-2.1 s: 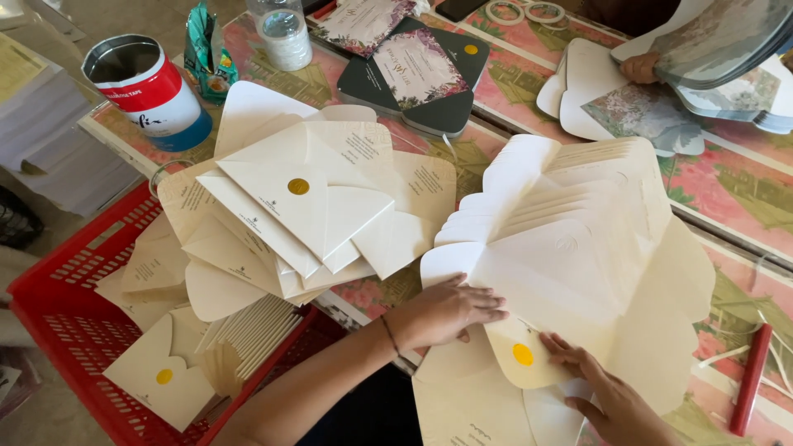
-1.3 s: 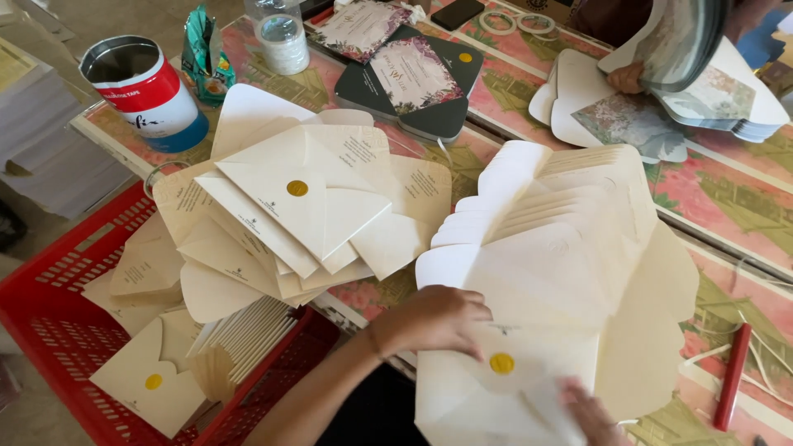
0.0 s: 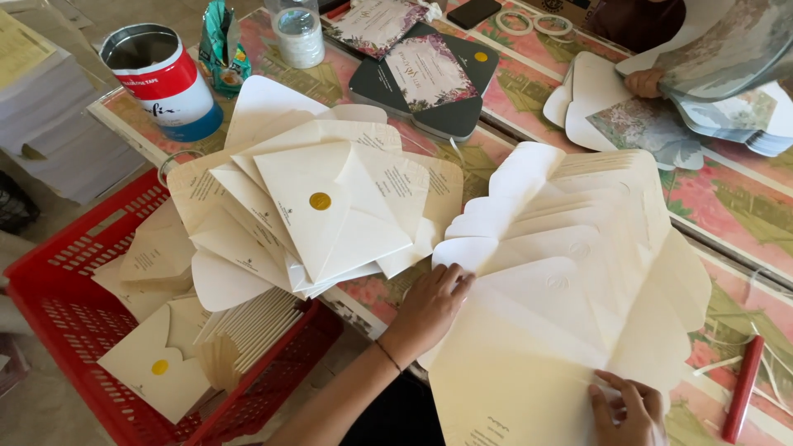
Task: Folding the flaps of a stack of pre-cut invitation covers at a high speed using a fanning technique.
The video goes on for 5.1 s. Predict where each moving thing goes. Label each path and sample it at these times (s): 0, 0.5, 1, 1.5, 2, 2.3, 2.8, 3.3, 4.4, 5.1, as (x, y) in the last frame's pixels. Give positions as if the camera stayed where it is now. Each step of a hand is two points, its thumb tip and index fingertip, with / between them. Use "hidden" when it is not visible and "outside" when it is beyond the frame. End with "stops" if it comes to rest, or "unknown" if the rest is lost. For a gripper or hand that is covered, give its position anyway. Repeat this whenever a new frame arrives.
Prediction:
cream invitation cover with gold seal: (527, 365) (523, 365) (520, 366) (514, 374) (513, 367) (514, 369) (510, 370) (509, 371) (507, 369) (417, 191)
left hand: (453, 291)/(469, 280) (448, 298)/(465, 292) (457, 303)/(469, 291) (432, 309)/(425, 270) (464, 340)/(472, 305) (459, 337)/(484, 310) (452, 362)/(483, 317) (470, 336)/(475, 304) (485, 337)/(514, 309) (375, 225)/(368, 200)
right hand: (595, 388)/(601, 374) (596, 388)/(613, 362) (599, 381)/(610, 359) outside/(661, 413) (575, 411)/(591, 374) (566, 408)/(588, 365) (565, 444)/(578, 370) (578, 389)/(589, 360) (568, 414)/(527, 347) (566, 391)/(576, 351)

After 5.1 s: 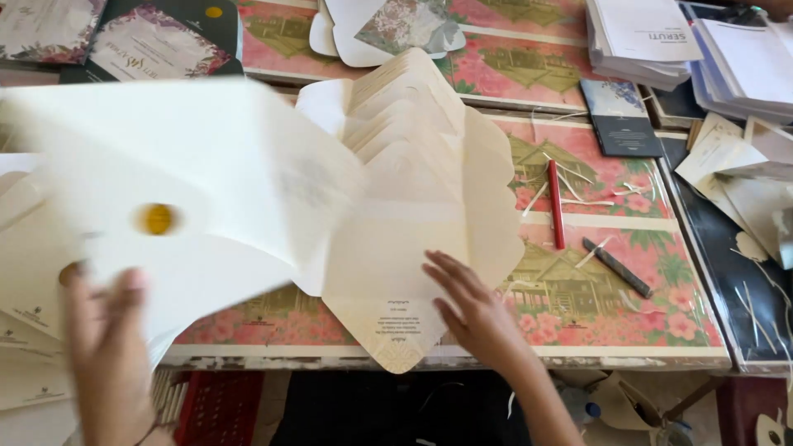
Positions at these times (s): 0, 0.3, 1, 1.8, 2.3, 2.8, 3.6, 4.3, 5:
cream invitation cover with gold seal: (192, 204) (101, 255) (115, 253) stops
cream invitation cover with gold seal: (396, 248) (389, 275) (393, 297) (394, 302) (393, 297) (393, 294) (396, 304) (391, 305) (390, 312)
left hand: (143, 276)/(125, 249) (55, 318)/outside (324, 269)/(323, 239) (309, 287)/(316, 263) (318, 325)/(326, 290) (328, 313)/(336, 286) (335, 314)/(344, 282) (339, 310)/(365, 254) (353, 287)/(348, 246)
right hand: (432, 304)/(422, 266) (382, 366)/(386, 303) (460, 271)/(470, 243) (481, 282)/(472, 262) (466, 310)/(450, 282) (449, 327)/(446, 272) (451, 289)/(452, 263) (440, 285)/(427, 277) (438, 326)/(421, 289)

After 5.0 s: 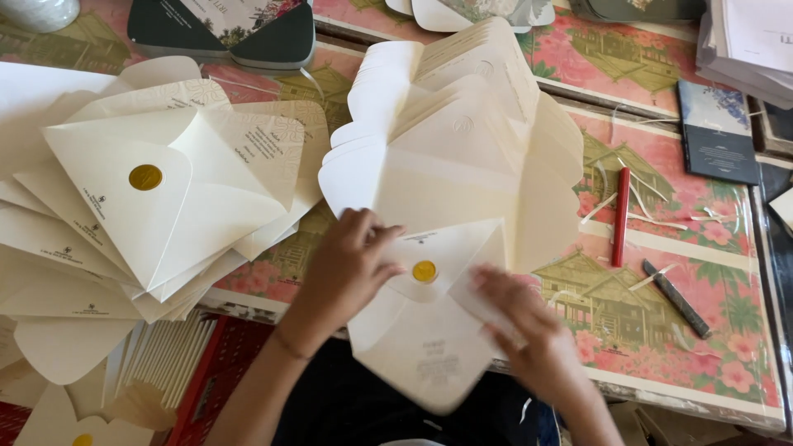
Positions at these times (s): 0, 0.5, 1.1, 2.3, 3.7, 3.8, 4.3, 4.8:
cream invitation cover with gold seal: (428, 297) (139, 181) stops
cream invitation cover with gold seal: (449, 188) (439, 225) (438, 267) (436, 285) stops
left hand: (396, 265)/(399, 223) (131, 236)/(24, 224) (377, 230)/(373, 202) (338, 260)/(316, 230) (382, 301)/(390, 247) (387, 289)/(394, 249) (389, 274)/(383, 199) (390, 276)/(418, 236)
right hand: (480, 325)/(470, 284) (445, 324)/(446, 271) (507, 258)/(512, 234) (582, 301)/(568, 278) (496, 333)/(487, 265) (494, 326)/(487, 265) (493, 274)/(498, 212) (496, 270)/(480, 256)

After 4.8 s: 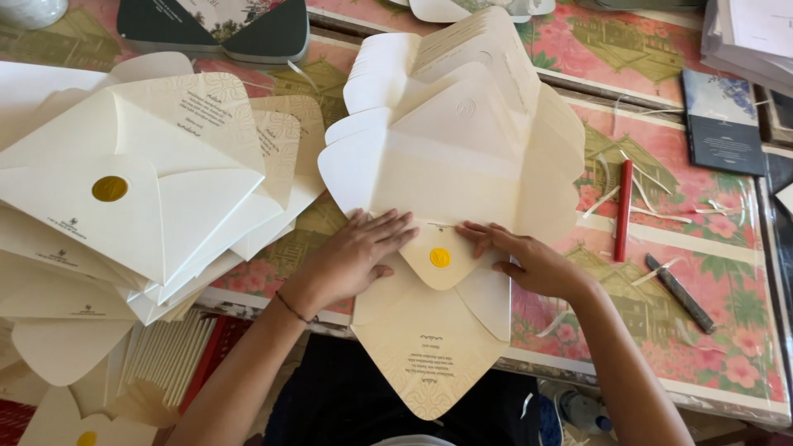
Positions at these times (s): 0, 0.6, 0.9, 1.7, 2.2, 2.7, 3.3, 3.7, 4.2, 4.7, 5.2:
cream invitation cover with gold seal: (434, 282) (432, 288) (413, 257) (153, 201) stops
cream invitation cover with gold seal: (449, 186) (449, 186) (449, 186) (424, 285) (424, 301) (425, 306) (427, 301) (429, 302) (440, 299) (433, 294) (432, 291)
left hand: (388, 276)/(415, 235) (415, 269)/(419, 221) (365, 260)/(355, 231) (352, 256)/(351, 226) (360, 246)/(351, 234) (365, 248)/(353, 247) (360, 251)/(356, 239) (355, 255)/(353, 250) (332, 322)/(324, 283) (351, 303)/(368, 274) (357, 312)/(379, 266)
right hand: (495, 269)/(478, 255) (422, 410)/(395, 353) (545, 283)/(543, 239) (489, 267)/(500, 233) (494, 271)/(502, 245) (499, 278)/(508, 253) (501, 282)/(507, 245) (506, 292)/(504, 263) (520, 330)/(513, 293) (480, 328)/(485, 282) (482, 354)/(487, 284)

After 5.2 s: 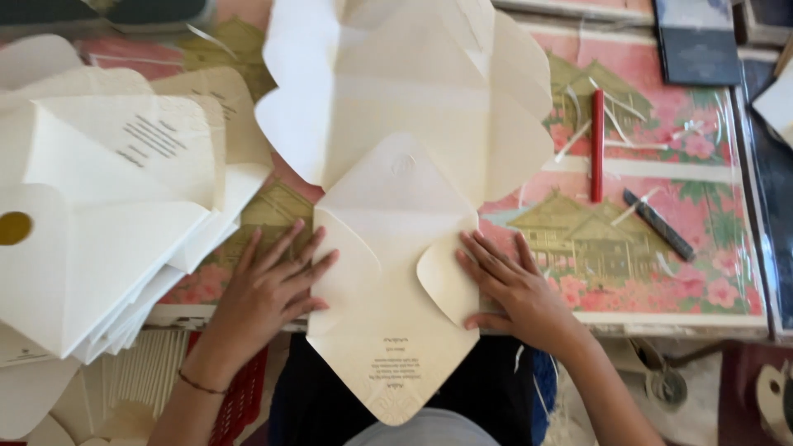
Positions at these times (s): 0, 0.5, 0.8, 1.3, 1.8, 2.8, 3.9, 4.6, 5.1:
cream invitation cover with gold seal: (395, 273) (396, 271) (392, 286) (388, 287) (396, 284) (27, 227) stops
cream invitation cover with gold seal: (406, 111) (406, 111) (406, 111) (406, 111) (406, 111) (412, 226) (403, 278) (403, 279) (410, 285)
left hand: (324, 302)/(337, 252) (335, 276)/(332, 239) (340, 284)/(343, 188) (344, 275)/(365, 222) (374, 267)/(366, 206) (216, 288)/(186, 253) (330, 243)/(315, 228) (323, 244)/(316, 227) (300, 326)/(283, 293)
right hand: (462, 324)/(457, 252) (455, 270)/(457, 187) (456, 273)/(446, 231) (443, 270)/(410, 231) (414, 353)/(387, 333) (448, 319)/(428, 302) (489, 244)/(487, 222) (491, 248)/(483, 222) (534, 281)/(514, 260)

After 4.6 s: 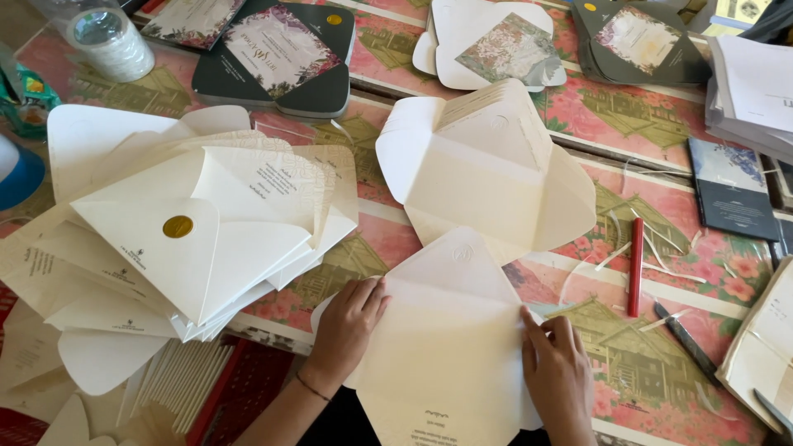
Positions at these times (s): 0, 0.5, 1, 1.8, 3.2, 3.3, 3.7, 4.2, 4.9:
cream invitation cover with gold seal: (444, 347) (447, 356) (443, 334) (441, 325) (446, 343) (443, 342) (245, 167) (211, 187) (211, 187)
left hand: (385, 297)/(383, 281) (356, 360)/(352, 327) (372, 325)/(386, 295) (383, 326)/(400, 295) (422, 322)/(422, 272) (417, 328)/(409, 279) (203, 225)/(179, 188) (372, 184)/(348, 137) (496, 183)/(499, 157)
right hand: (529, 339)/(525, 312) (565, 389)/(547, 363) (501, 366)/(500, 325) (500, 340)/(502, 307) (424, 420)/(406, 388) (455, 408)/(436, 384) (619, 312)/(650, 284) (641, 299)/(647, 278) (692, 335)/(689, 314)

